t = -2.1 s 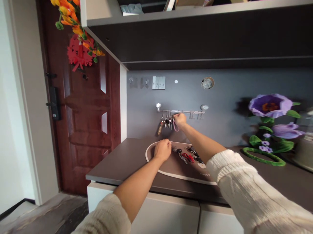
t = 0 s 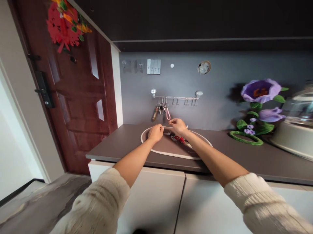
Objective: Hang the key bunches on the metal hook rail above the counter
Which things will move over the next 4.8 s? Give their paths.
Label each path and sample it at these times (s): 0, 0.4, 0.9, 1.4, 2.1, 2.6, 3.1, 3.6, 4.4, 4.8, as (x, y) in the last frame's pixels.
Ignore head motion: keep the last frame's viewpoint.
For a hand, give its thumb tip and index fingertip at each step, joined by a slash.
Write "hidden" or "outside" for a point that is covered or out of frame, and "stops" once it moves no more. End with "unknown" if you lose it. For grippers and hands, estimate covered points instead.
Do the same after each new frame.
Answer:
small silver key bunch: (167, 134) (167, 134) (168, 132) (166, 133) (164, 132) (168, 127) (175, 115) (175, 108) stops
right hand: (170, 123)/(168, 123) (169, 131)/(170, 132) (170, 129)/(169, 131) (169, 128)/(167, 129) (166, 129)/(166, 130) (170, 124)/(170, 125) (176, 113)/(176, 114) (177, 104)/(177, 105) (175, 106)/(175, 107) (175, 108)/(174, 108)

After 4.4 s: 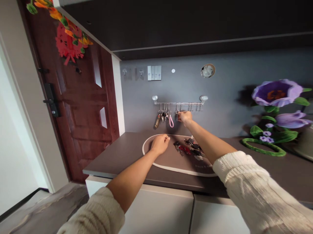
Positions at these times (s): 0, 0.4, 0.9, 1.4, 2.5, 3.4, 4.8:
key bunch with red tag: (183, 149) (183, 149) (183, 149) (183, 149) (180, 147) (182, 143) (183, 115)
left hand: (169, 138)/(169, 141) (169, 138)/(169, 141) (171, 142)/(171, 144) (178, 146)/(176, 148) (176, 139)/(178, 141) (178, 136)/(178, 139) (176, 134)/(176, 138)
right hand: (178, 113)/(178, 114) (178, 114)/(177, 115) (179, 127)/(178, 128) (184, 143)/(180, 144) (180, 141)/(179, 142) (183, 135)/(182, 137) (183, 109)/(182, 110)

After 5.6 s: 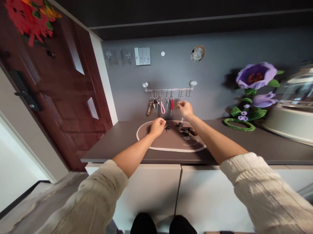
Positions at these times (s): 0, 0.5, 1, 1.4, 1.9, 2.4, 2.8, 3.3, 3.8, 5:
small black-headed key bunch: (168, 128) (168, 128) (167, 128) (167, 128) (169, 127) (169, 127) (170, 126) (172, 125) (178, 114) (180, 102)
left hand: (165, 122)/(165, 123) (166, 126)/(167, 125) (169, 127)/(168, 128) (166, 127)/(168, 128) (168, 126)/(169, 126) (170, 124)/(169, 123) (170, 124)/(170, 124) (172, 125)/(172, 124) (170, 121)/(169, 125) (169, 121)/(168, 126)
right hand: (178, 106)/(177, 104) (177, 123)/(174, 122) (177, 125)/(173, 124) (176, 125)/(174, 124) (173, 126)/(170, 125) (172, 125)/(171, 124) (172, 124)/(172, 125) (173, 123)/(173, 125) (180, 111)/(180, 113) (182, 99)/(181, 99)

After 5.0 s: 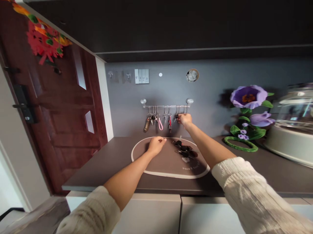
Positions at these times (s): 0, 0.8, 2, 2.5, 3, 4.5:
key bunch with slim metallic fob: (182, 152) (182, 152) (180, 150) (177, 149) (178, 149) (183, 145)
left hand: (166, 139)/(165, 144) (167, 142)/(167, 145) (176, 149)/(177, 149) (173, 144)/(174, 144) (176, 144)/(174, 144) (173, 143)/(171, 147)
right hand: (179, 116)/(178, 116) (183, 125)/(181, 125) (184, 146)/(181, 144) (180, 146)/(178, 145) (179, 146)/(178, 146) (185, 139)/(184, 140)

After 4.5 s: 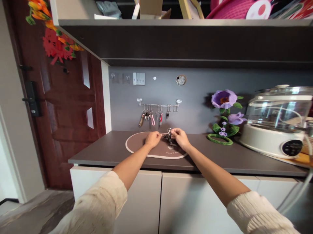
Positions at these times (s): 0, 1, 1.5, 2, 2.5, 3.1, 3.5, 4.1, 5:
key bunch with slim metallic fob: (169, 136) (171, 119) (170, 119) stops
key bunch with dark leather strap: (172, 139) (172, 139) (172, 139) (172, 139) (172, 139) (165, 138) stops
right hand: (171, 131)/(171, 133) (173, 113)/(173, 113) (172, 112)/(171, 112) (172, 116)/(171, 116) (170, 132)/(168, 131) (167, 139)/(167, 139) (167, 137)/(167, 139) (167, 132)/(165, 133) (164, 134)/(164, 133)

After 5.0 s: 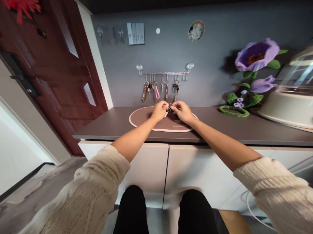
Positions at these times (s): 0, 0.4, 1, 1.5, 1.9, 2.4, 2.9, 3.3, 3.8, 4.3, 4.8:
key bunch with dark leather strap: (171, 112) (172, 110) (178, 104) (181, 99) (179, 92) (182, 90) (183, 89) (183, 91) stops
left hand: (167, 105)/(169, 107) (169, 106)/(170, 107) (170, 108)/(170, 110) (170, 109)/(170, 112) (170, 109)/(170, 112) (169, 108)/(170, 112) (169, 108)/(169, 111) (168, 108)/(169, 111) (166, 107)/(166, 109) (163, 108)/(164, 110) (163, 110)/(164, 111)
right hand: (171, 107)/(172, 107) (174, 105)/(174, 106) (180, 98)/(180, 101) (183, 88)/(183, 90) (184, 84)/(184, 86) (187, 80)/(186, 82) (186, 81)/(185, 83) (186, 83)/(185, 84) (186, 86)/(185, 87) (172, 109)/(170, 110) (171, 109)/(169, 105)

